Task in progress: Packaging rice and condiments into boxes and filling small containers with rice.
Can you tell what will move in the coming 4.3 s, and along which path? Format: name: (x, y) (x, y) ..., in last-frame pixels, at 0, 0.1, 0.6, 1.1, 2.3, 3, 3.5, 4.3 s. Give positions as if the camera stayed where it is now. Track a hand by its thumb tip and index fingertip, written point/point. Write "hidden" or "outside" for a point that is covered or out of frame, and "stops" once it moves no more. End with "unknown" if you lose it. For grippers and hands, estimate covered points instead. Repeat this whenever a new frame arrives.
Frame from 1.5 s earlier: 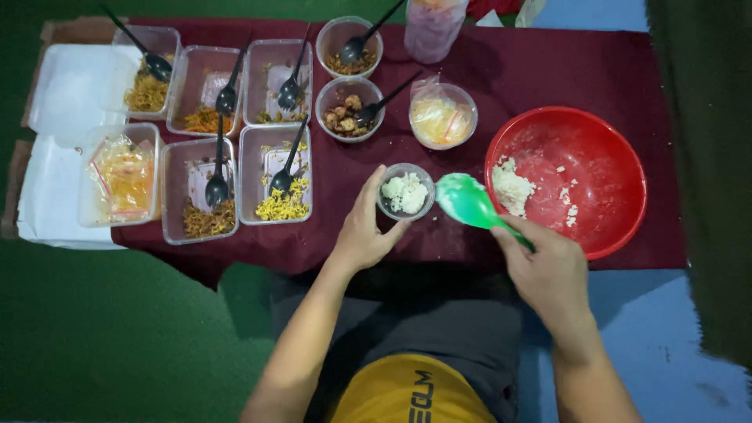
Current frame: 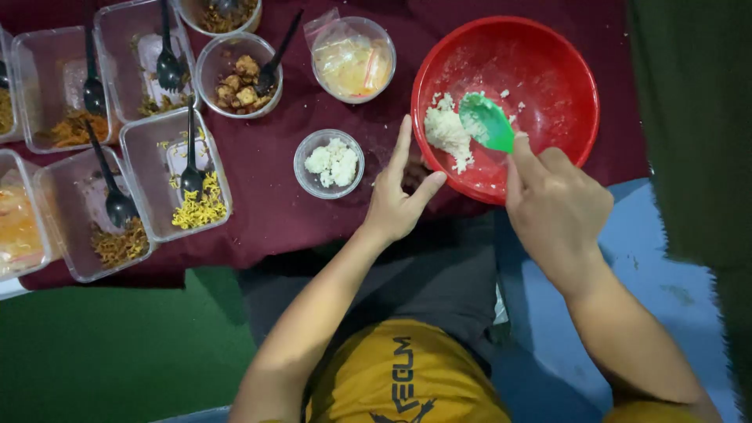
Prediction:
green plastic rice paddle: (492, 127) (488, 128) (456, 130) (464, 128) (345, 166) (343, 164) (342, 173) (350, 173)
left hand: (442, 176)/(405, 119) (442, 177)/(406, 120) (442, 177)/(407, 120) (442, 176)/(409, 118) (329, 187)/(317, 162) (310, 188)/(308, 181) (350, 212)/(293, 141) (348, 209)/(306, 140)
right hand: (518, 161)/(515, 136) (514, 165)/(510, 139) (479, 177)/(474, 147) (486, 161)/(486, 143) (378, 187)/(367, 169) (380, 190)/(368, 174) (370, 193)/(368, 179) (376, 189)/(383, 183)

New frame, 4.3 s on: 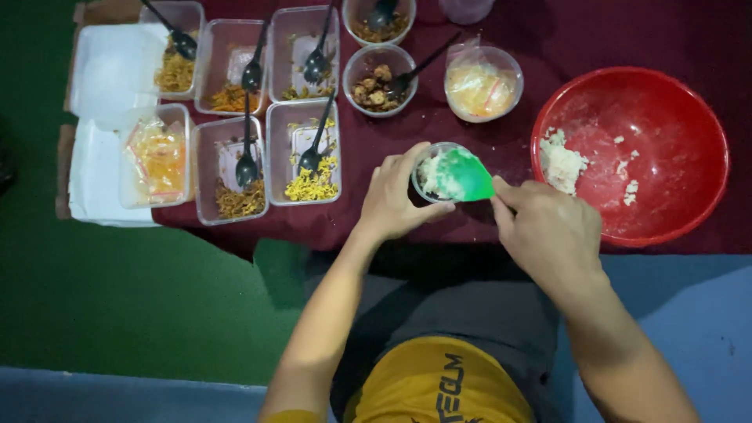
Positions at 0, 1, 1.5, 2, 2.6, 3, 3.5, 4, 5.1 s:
green plastic rice paddle: (469, 179) (464, 179) (467, 178) (474, 177) (462, 182) (467, 178) (485, 178) (533, 174) (657, 169)
left hand: (453, 213)/(428, 143) (454, 213)/(432, 144) (453, 213)/(431, 142) (453, 217)/(433, 146) (451, 220)/(435, 151) (451, 220)/(436, 150) (451, 219)/(433, 146) (453, 225)/(438, 155) (496, 196)/(511, 179)
right hand: (493, 197)/(497, 194) (487, 202)/(490, 203) (491, 198)/(489, 187) (503, 192)/(501, 188) (489, 198)/(487, 200) (493, 196)/(493, 190) (510, 201)/(510, 183) (565, 203)/(568, 191) (675, 208)/(688, 183)

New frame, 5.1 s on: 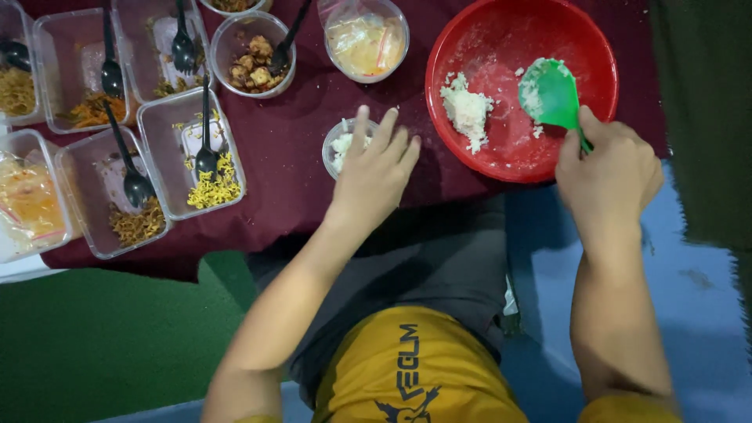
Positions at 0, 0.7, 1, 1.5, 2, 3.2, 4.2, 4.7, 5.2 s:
green plastic rice paddle: (555, 99) (539, 107) (437, 129) (377, 151) (376, 156) (374, 156) (377, 167) (375, 157) (379, 169)
small clear plastic cup of rice: (354, 149) (354, 149) (357, 152) (360, 153) (360, 152) (364, 154) (367, 156) stops
left hand: (405, 160)/(416, 139) (359, 157)/(349, 165) (342, 159)/(327, 138) (382, 191)/(337, 118) (381, 195)/(342, 122) (380, 192)/(342, 117) (379, 195)/(343, 122) (382, 198)/(350, 126) (381, 199)/(352, 126)
right hand: (575, 136)/(584, 107) (565, 142)/(569, 117) (474, 159)/(469, 138) (411, 168)/(417, 176) (407, 169)/(407, 175) (404, 169)/(407, 166) (409, 180)/(407, 177) (409, 167)/(405, 164) (412, 173)/(413, 178)

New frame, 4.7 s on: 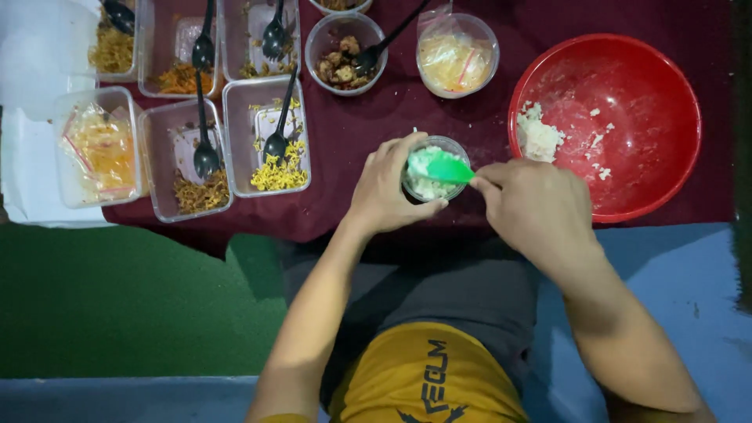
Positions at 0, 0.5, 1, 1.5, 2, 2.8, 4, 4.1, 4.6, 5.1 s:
green plastic rice paddle: (448, 169) (447, 181) (445, 176) (445, 183) (439, 185) (438, 178) (442, 184) (442, 181) (444, 185) (439, 174)
right hand: (482, 184)/(476, 181) (481, 191)/(479, 196) (478, 192)/(474, 196) (476, 195)/(471, 203) (470, 202)/(465, 199) (469, 194)/(464, 189) (479, 196)/(475, 195) (475, 198)/(471, 198) (478, 195)/(481, 205) (468, 193)/(463, 187)

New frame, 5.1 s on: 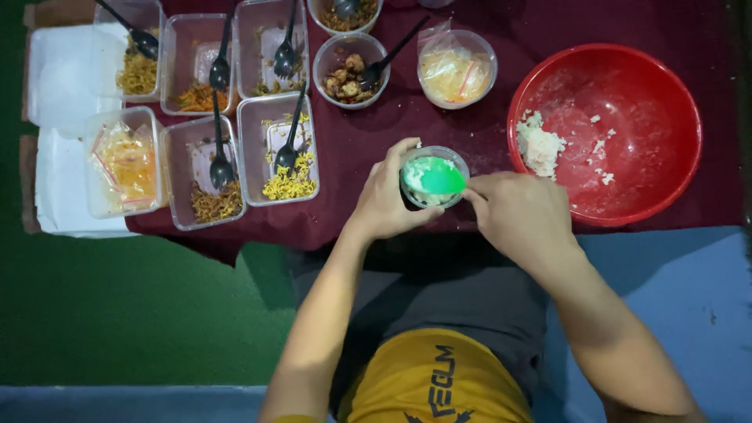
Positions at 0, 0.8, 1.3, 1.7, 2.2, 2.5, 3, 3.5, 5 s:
green plastic rice paddle: (442, 179) (449, 177) (443, 184) (442, 186) (440, 185) (442, 183) (439, 189) (442, 195) (446, 186)
right hand: (470, 196)/(465, 191) (481, 193)/(475, 189) (474, 200)/(470, 199) (478, 198)/(472, 195) (471, 200)/(466, 197) (475, 199)/(471, 193) (472, 202)/(466, 197) (480, 206)/(476, 205) (473, 203)/(470, 203)

